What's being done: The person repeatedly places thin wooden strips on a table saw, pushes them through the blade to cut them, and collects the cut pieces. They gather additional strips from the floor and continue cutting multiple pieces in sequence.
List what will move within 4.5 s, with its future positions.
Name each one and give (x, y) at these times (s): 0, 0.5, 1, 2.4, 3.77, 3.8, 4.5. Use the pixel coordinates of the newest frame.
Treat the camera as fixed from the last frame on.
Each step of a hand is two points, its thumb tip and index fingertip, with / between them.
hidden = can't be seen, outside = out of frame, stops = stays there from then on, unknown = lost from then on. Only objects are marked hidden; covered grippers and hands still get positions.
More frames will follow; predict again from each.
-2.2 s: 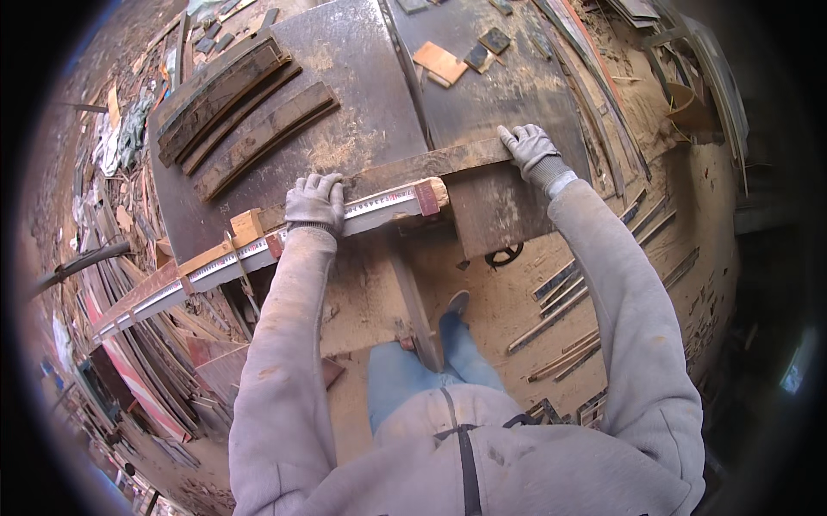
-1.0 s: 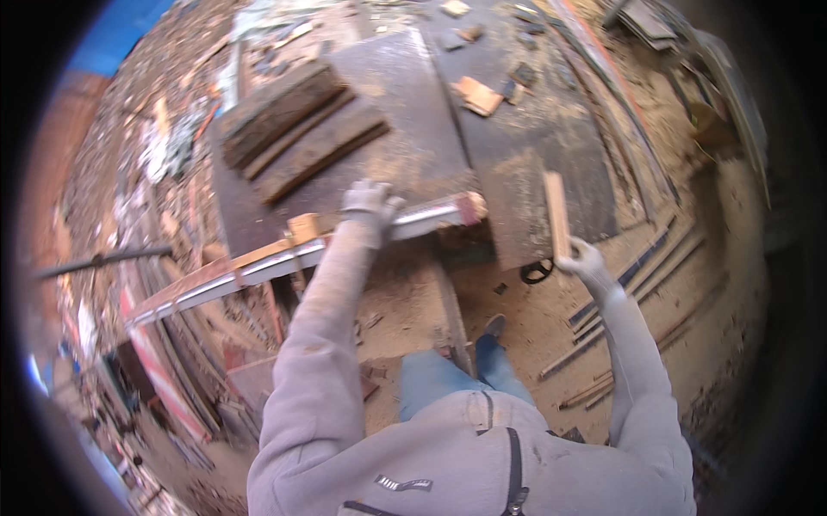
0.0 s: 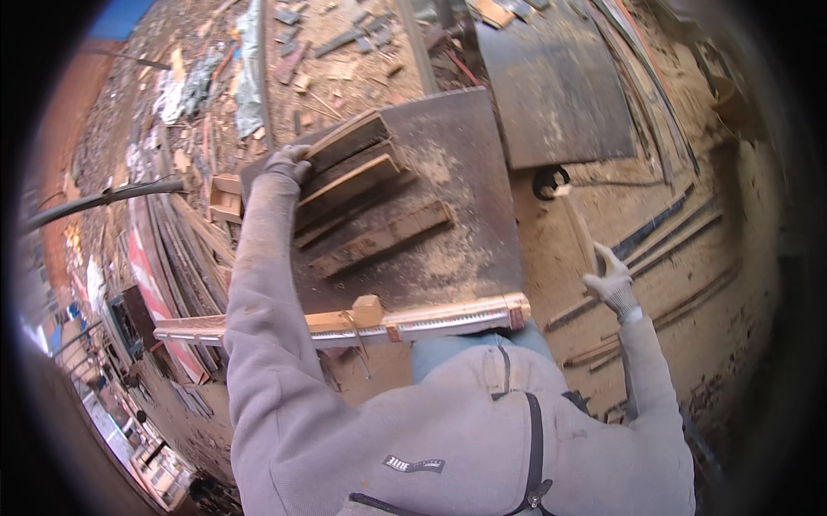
sliding saw table with ruler fence: (394, 213) (394, 213) (389, 164) (360, 22) (374, 162) stops
brown wooden strip: (342, 137) (296, 95) stops
short wooden offcut: (579, 232) (487, 259) (503, 209) (536, 114) hidden hidden hidden
long brown wooden strip: (381, 237) (381, 237) (381, 237) (381, 237) (381, 237) (381, 237) (395, 164)
left hand: (306, 165)/(310, 150) (469, 294)/(457, 230) (469, 249)/(457, 201) (429, 90)/(418, 48) (344, 224)/(307, 195) (335, 220)/(294, 191) (351, 224)/(346, 197)
right hand: (589, 278)/(597, 243) (537, 258)/(520, 238) (554, 224)/(555, 184) (543, 122)/(536, 117) (706, 336)/(702, 325) (696, 323)/(691, 311) (478, 161)/(474, 114)

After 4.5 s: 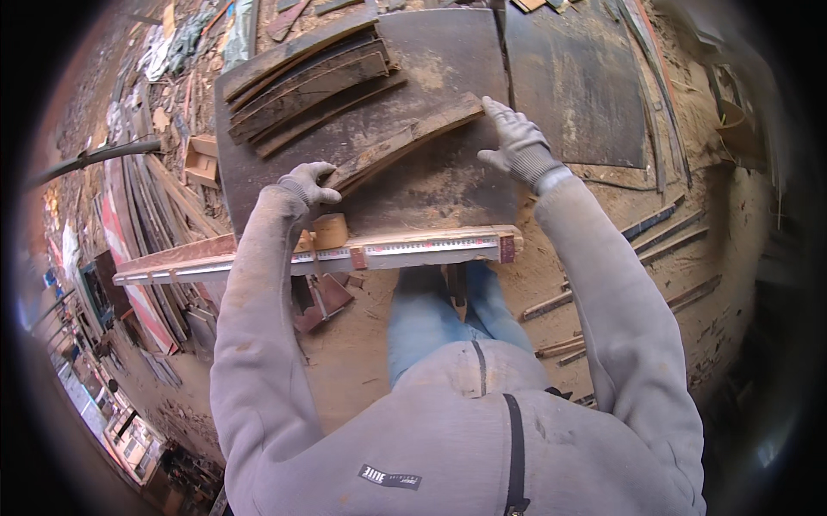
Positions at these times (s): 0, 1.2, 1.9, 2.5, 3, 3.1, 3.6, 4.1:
long brown wooden strip: (403, 141) (456, 168) (448, 198) (454, 186) (414, 168) (403, 165) (334, 149) (484, 183)
stained wooden strip: (403, 152) (360, 122) stops
left hand: (338, 198)/(335, 169) (362, 195)/(351, 172) (328, 180)/(338, 200) (367, 206)/(336, 191) (340, 199)/(301, 181) (320, 196)/(296, 183) (244, 201)/(240, 191) (413, 240)/(373, 185)
right hand: (485, 148)/(488, 98) (543, 168)/(543, 162) (531, 151)/(538, 188) (514, 193)/(530, 174) (492, 167)/(516, 130) (490, 149)/(510, 122) (449, 109)/(449, 75) (566, 198)/(559, 169)

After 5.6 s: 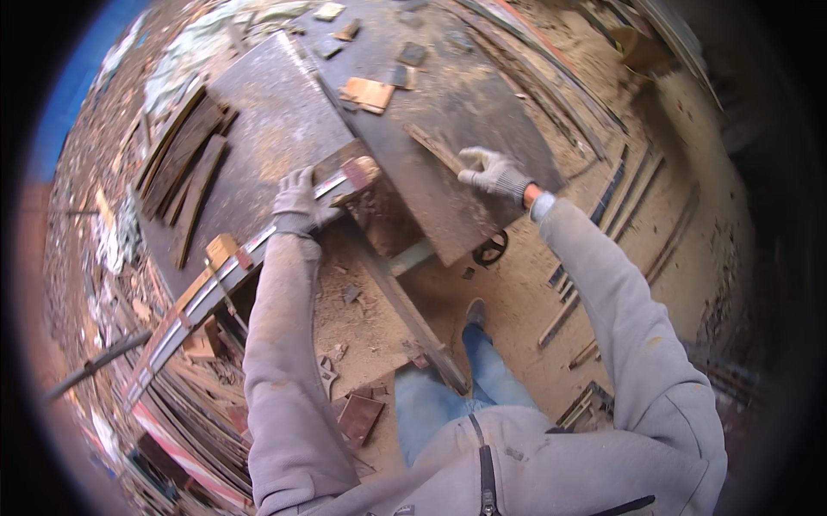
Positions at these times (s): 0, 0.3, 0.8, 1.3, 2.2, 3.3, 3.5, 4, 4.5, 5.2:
sliding saw table with ruler fence: (252, 161) (259, 172) (284, 247) (297, 267) (249, 149) (307, 266) (307, 266) (307, 266) (311, 306) (303, 314)
brown wooden strip: (171, 139) (171, 139) (171, 139) (171, 139) (171, 139) (171, 139) (171, 139) (171, 139) (171, 139) (199, 199)
long brown wooden strip: (329, 168) (352, 198) (334, 337) (334, 337) (334, 337) (314, 304) (450, 320) hidden hidden hidden
short wooden offcut: (442, 152) (480, 219) (432, 234) (433, 263) (397, 148) (511, 298) (493, 292) hidden hidden hidden
left hand: (337, 208)/(310, 166) (327, 205)/(311, 197) (381, 313)/(328, 284) (427, 310)/(401, 275) (352, 189)/(323, 145) (332, 293)/(318, 292) (411, 297)/(412, 279) (429, 342)/(435, 336) (332, 372)/(317, 367) (326, 390)/(322, 393)
right hand: (456, 177)/(459, 152) (491, 258)/(490, 227) (474, 238)/(457, 211) (470, 246)/(449, 230) (412, 157)/(415, 129) (537, 313)/(515, 293) (516, 321)/(502, 287) (614, 320)/(603, 320) (570, 284)/(565, 275) (231, 172)/(214, 156)

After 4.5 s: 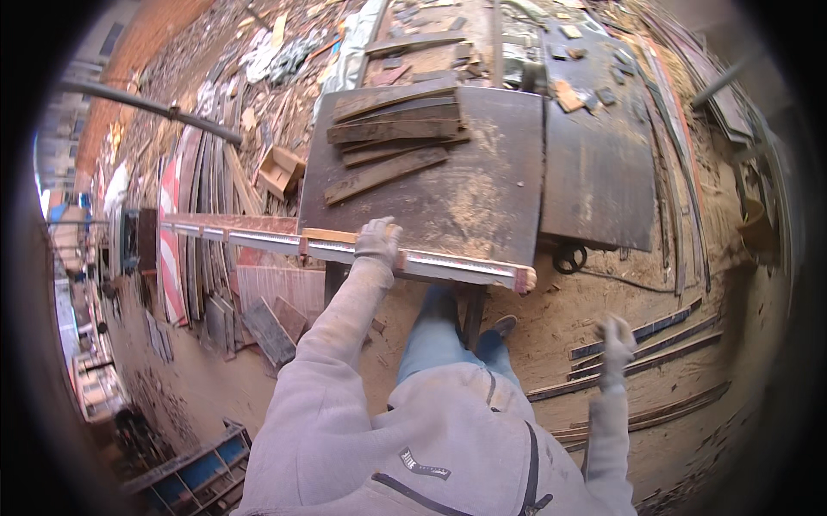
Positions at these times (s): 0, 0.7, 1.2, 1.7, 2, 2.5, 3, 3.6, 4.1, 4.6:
brown wooden strip: (413, 44) (412, 62) (407, 79) (413, 142) (437, 172) (434, 176) hidden hidden hidden hidden
stained wooden strip: (385, 173) (385, 173) (385, 173) (384, 197) (383, 204) (387, 189) hidden hidden hidden hidden
bundle of wooden strips: (398, 123) (398, 123) (398, 123) (398, 165) (403, 188) (408, 178) (566, 214) (697, 456) (706, 488) (707, 513)
left hand: (397, 232)/(389, 221) (373, 246)/(368, 244) (407, 210)/(426, 248) (418, 210)/(419, 222) (410, 225)/(420, 223) (395, 202)/(407, 202) (483, 197)/(499, 200) (695, 427)/(695, 421) (704, 477)/(704, 473) (711, 505)/(707, 504)
right hand: (608, 321)/(608, 314) (444, 66)/(440, 47) (428, 89)/(430, 79) (418, 158)/(443, 147) (423, 181)/(445, 189) (417, 182)/(443, 183) (545, 209)/(526, 209) (677, 447)/(680, 428) (687, 489)/(691, 476) (695, 513)/(702, 503)

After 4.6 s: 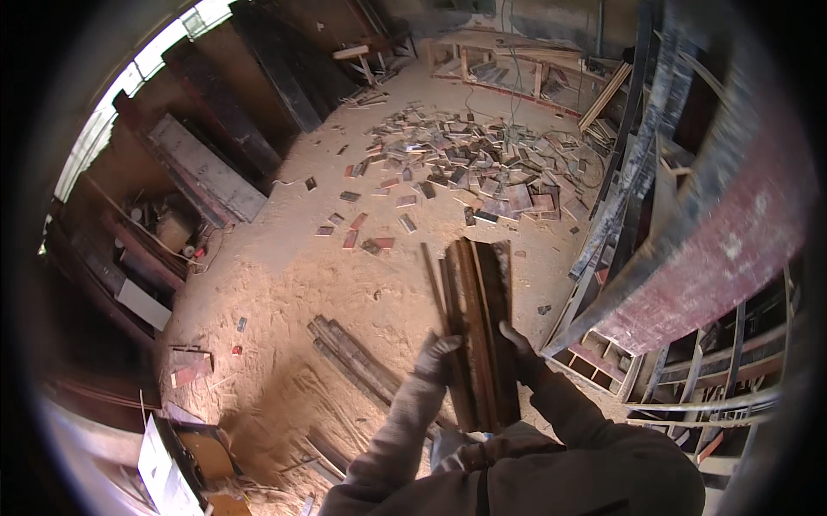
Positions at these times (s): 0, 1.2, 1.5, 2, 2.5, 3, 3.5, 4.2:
bundle of wooden strips: (476, 333) (435, 52) (448, 43) (453, 32) stops
left hand: (457, 337)/(461, 321) (432, 56)/(437, 58) (449, 47)/(454, 51) (454, 34)/(457, 36) (450, 32)/(453, 35) (458, 37)/(459, 40) (467, 42)/(466, 44) (409, 64)/(411, 63)
right hand: (501, 322)/(474, 334) (455, 59)/(445, 67) (467, 48)/(460, 56) (467, 36)/(461, 41) (463, 38)/(458, 44) (465, 40)/(464, 47) (478, 52)/(476, 58) (433, 48)/(434, 50)

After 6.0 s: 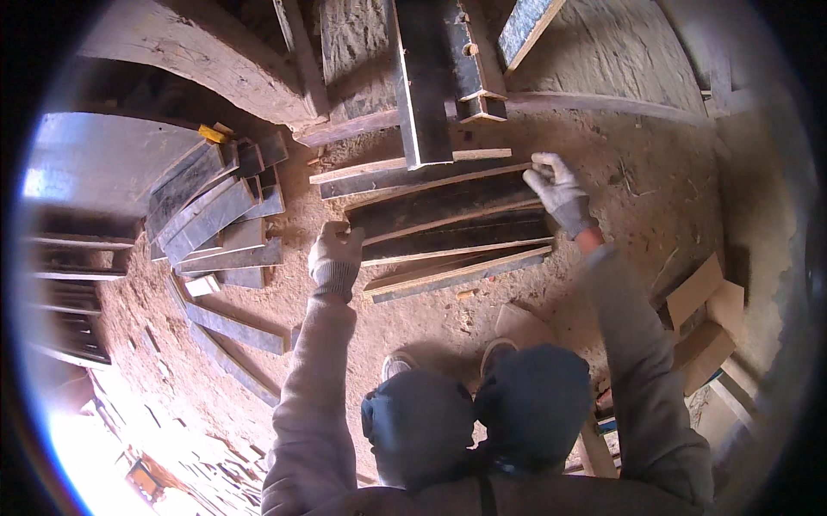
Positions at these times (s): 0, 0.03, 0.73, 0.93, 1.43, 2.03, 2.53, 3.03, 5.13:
black-faced plywood strips: (446, 206) (446, 203) (426, 216) (426, 216) (426, 216) hidden hidden hidden hidden
left hand: (360, 225)/(336, 217) (358, 229)/(331, 218) (294, 326)/(299, 318) (310, 477)/(330, 480) outside outside outside outside outside
right hand: (522, 170)/(529, 151) (523, 169)/(532, 148) (455, 212)/(442, 215) (481, 297)/(468, 311) (625, 377)/(620, 358) (186, 425)/(188, 413) (148, 455)/(150, 454) (167, 473)/(166, 469) outside

